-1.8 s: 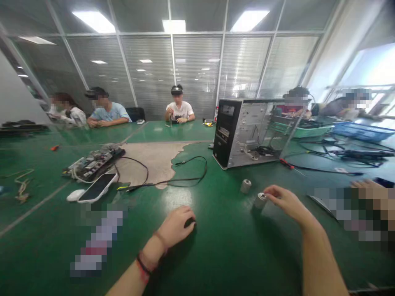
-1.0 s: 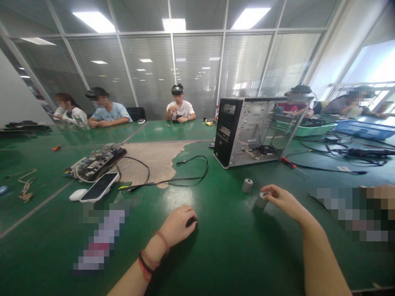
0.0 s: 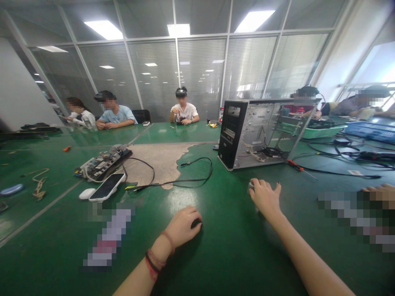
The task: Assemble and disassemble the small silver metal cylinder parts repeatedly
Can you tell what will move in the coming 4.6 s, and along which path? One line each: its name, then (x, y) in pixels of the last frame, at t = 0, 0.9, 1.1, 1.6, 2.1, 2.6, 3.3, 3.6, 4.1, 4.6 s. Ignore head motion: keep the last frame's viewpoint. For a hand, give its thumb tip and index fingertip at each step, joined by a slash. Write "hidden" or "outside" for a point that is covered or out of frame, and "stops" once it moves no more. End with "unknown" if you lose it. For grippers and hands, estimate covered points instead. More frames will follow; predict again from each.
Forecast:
silver metal cylinder: (251, 188) (251, 189) (243, 190) (209, 217) (207, 219) (206, 219) (205, 222) (205, 220) (207, 218) (208, 217)
left hand: (199, 225)/(202, 225) (199, 225)/(202, 224) (199, 225)/(202, 224) (207, 228)/(207, 216) (208, 228)/(207, 221) (209, 222)/(206, 222) (208, 217)/(204, 225) (206, 212)/(203, 224) stops
right hand: (253, 188)/(251, 182) (251, 188)/(249, 185) (243, 189)/(241, 186) (212, 220)/(208, 213) (210, 224)/(206, 210) (211, 229)/(205, 206) (208, 223)/(203, 208) (210, 220)/(204, 207) (212, 216)/(205, 208) (212, 213)/(205, 209)

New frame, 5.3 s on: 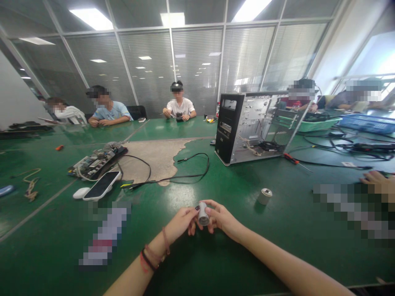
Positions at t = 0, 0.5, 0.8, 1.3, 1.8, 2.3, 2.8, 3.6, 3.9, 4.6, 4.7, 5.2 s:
left hand: (201, 208)/(203, 220) (202, 210)/(204, 221) (205, 215)/(202, 222) (205, 219)/(204, 220) (205, 223)/(206, 218) (206, 225)/(207, 213) (207, 226)/(208, 212) (207, 224)/(207, 213) (207, 224)/(207, 214) (204, 224)/(206, 215) stops
right hand: (205, 208)/(200, 204) (205, 212)/(200, 202) (203, 219)/(199, 204) (203, 223)/(199, 204) (206, 227)/(200, 203) (208, 226)/(201, 210) (208, 224)/(201, 210) (208, 225)/(201, 208) (208, 226)/(201, 208) (209, 226)/(201, 207) (209, 226)/(201, 207) (207, 218)/(201, 210)

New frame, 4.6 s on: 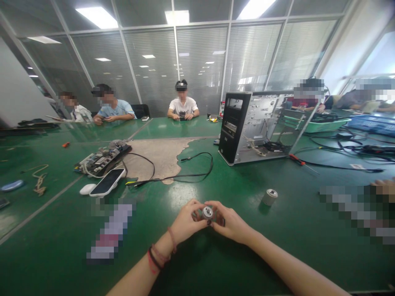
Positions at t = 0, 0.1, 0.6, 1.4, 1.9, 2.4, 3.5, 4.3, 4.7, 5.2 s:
silver metal cylinder: (207, 215) (207, 215) (206, 215) (207, 215) (207, 215) (208, 215) (231, 189) (257, 186) stops
tiny dark metal insert: hidden hidden hidden (209, 212) (215, 206) (216, 215) stops
left hand: (210, 223)/(211, 214) (210, 224)/(211, 213) (208, 224)/(210, 214) (209, 223)/(210, 215) (208, 225)/(210, 214) (208, 225)/(210, 216) (205, 221)/(209, 205) (205, 218)/(209, 210) stops
right hand: (214, 225)/(206, 206) (214, 225)/(206, 206) (212, 217)/(206, 209) (211, 212)/(209, 212) (219, 210)/(216, 210) (219, 219)/(215, 215) (232, 192)/(232, 185) (258, 185)/(259, 183) (262, 187)/(261, 182) (229, 202)/(225, 197)

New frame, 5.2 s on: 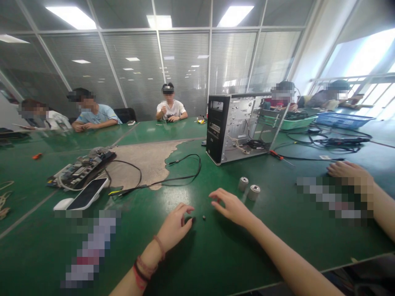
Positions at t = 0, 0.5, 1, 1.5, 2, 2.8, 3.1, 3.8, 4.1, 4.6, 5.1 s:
silver metal cylinder: (253, 193) (253, 193) (253, 193) (253, 193) (253, 193) (251, 198) (239, 203) (201, 219) (198, 219) (196, 216) (193, 218)
tiny dark metal insert: (204, 218) (204, 215) (246, 173) (243, 179) hidden hidden hidden hidden hidden hidden hidden
left hand: (191, 220)/(196, 213) (191, 220)/(196, 212) (191, 220)/(195, 213) (191, 221)/(196, 216) (190, 220)/(196, 216) (190, 222)/(195, 216) (189, 222)/(195, 215) (191, 226)/(197, 214) (192, 226)/(196, 217) (194, 224)/(196, 215) (199, 225)/(197, 216)
right hand: (215, 203)/(211, 198) (207, 216)/(206, 216) (247, 174)/(246, 174) (245, 179)/(244, 179) (245, 183)/(247, 175) (252, 202)/(254, 198) unknown

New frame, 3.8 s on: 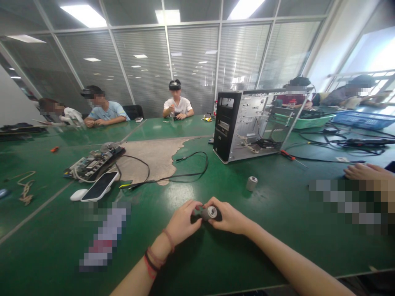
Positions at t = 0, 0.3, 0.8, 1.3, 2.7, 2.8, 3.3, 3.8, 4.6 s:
silver metal cylinder: (211, 214) (208, 213) (206, 211) (203, 213) (202, 212) (203, 211) (204, 209) (207, 206) (209, 204)
left hand: (199, 221)/(205, 210) (200, 221)/(204, 212) (202, 219)/(204, 210) (207, 221)/(205, 211) (200, 204)/(199, 208) (198, 202)/(198, 207) (196, 202)/(196, 205) (197, 203)/(197, 206) (199, 206)/(199, 209)
right hand: (213, 222)/(206, 211) (210, 223)/(203, 212) (207, 220)/(205, 200) (207, 221)/(205, 206) (205, 220)/(205, 201) (206, 217)/(206, 199) (208, 208)/(204, 199) (210, 202)/(206, 204) (212, 199)/(207, 204)

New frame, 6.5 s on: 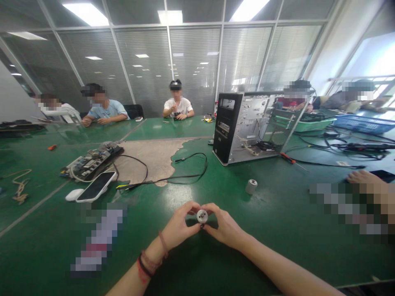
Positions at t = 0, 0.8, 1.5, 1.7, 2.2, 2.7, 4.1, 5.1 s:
silver metal cylinder: (202, 217) (199, 217) (198, 218) (198, 217) (199, 217) (199, 217) (226, 198) (265, 198)
tiny dark metal insert: hidden hidden (199, 215) (199, 214) (212, 201) (211, 217) stops
left hand: (202, 224)/(205, 213) (199, 225)/(203, 214) (199, 224)/(200, 216) (200, 224)/(201, 216) (199, 225)/(200, 217) (199, 225)/(200, 217) (186, 216)/(192, 216) (187, 216)/(193, 217)
right hand: (205, 227)/(201, 210) (208, 228)/(198, 209) (203, 215)/(198, 214) (203, 215)/(198, 214) (215, 203)/(212, 203) (214, 216)/(212, 218) (227, 206)/(224, 196) (251, 190)/(252, 183)

